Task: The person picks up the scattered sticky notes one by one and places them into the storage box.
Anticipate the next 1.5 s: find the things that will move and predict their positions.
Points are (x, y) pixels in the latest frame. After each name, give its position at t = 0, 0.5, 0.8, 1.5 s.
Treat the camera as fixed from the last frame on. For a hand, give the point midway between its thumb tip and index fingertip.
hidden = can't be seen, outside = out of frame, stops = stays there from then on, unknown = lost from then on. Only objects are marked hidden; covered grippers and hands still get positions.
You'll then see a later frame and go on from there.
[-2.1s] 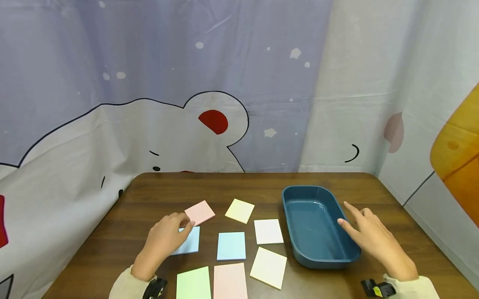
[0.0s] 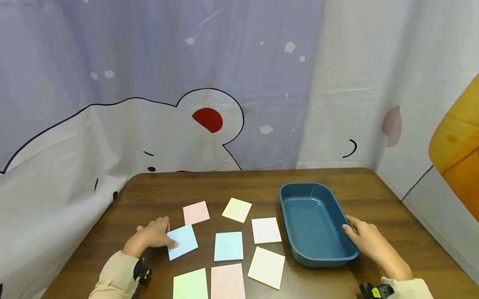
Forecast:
light blue sticky note pad: (182, 242) (185, 240) (191, 232) (278, 198)
left hand: (173, 237) (175, 233) (181, 220) (261, 188)

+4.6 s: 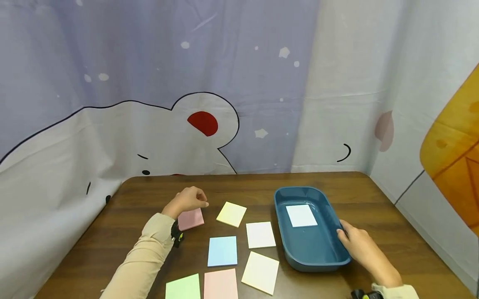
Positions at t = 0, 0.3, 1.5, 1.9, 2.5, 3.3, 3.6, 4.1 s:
pink sticky note pad: (191, 218) (191, 218) (191, 217) (191, 216) (191, 214) (221, 199) (239, 200) (268, 198)
left hand: (208, 202) (193, 209) (183, 214) (183, 214) (184, 207) (214, 190) (231, 190) (259, 188)

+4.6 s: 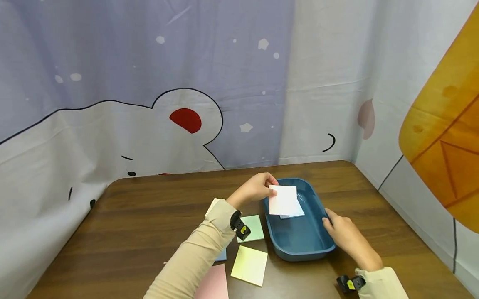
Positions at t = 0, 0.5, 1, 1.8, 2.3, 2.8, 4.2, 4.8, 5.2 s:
pink sticky note pad: (283, 200) (298, 217) (299, 228) stops
left hand: (276, 189) (289, 204) (290, 216) (286, 209) (263, 195) (226, 197) (218, 205) (218, 202) (220, 196)

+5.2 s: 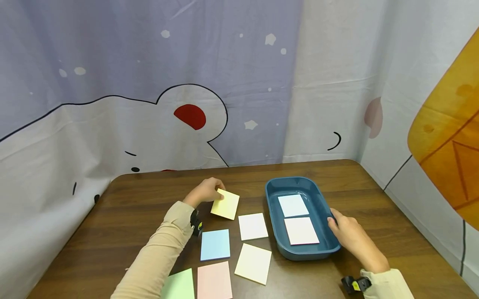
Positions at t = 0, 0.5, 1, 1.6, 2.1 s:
yellow sticky note pad: (225, 204) (238, 196) (261, 192) (288, 196) (296, 200)
left hand: (224, 193) (237, 185) (258, 181) (282, 185) (291, 190)

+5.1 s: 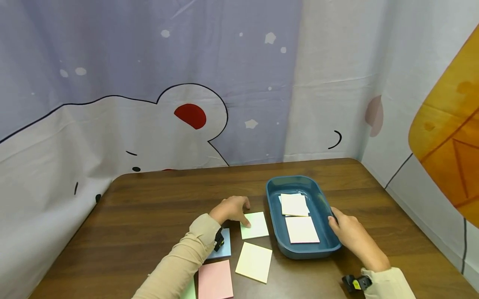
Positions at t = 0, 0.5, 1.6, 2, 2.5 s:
pale green sticky note pad: (254, 225) (254, 225) (247, 219) (244, 206) (257, 197)
left hand: (249, 217) (247, 219) (245, 209) (242, 196) (253, 187)

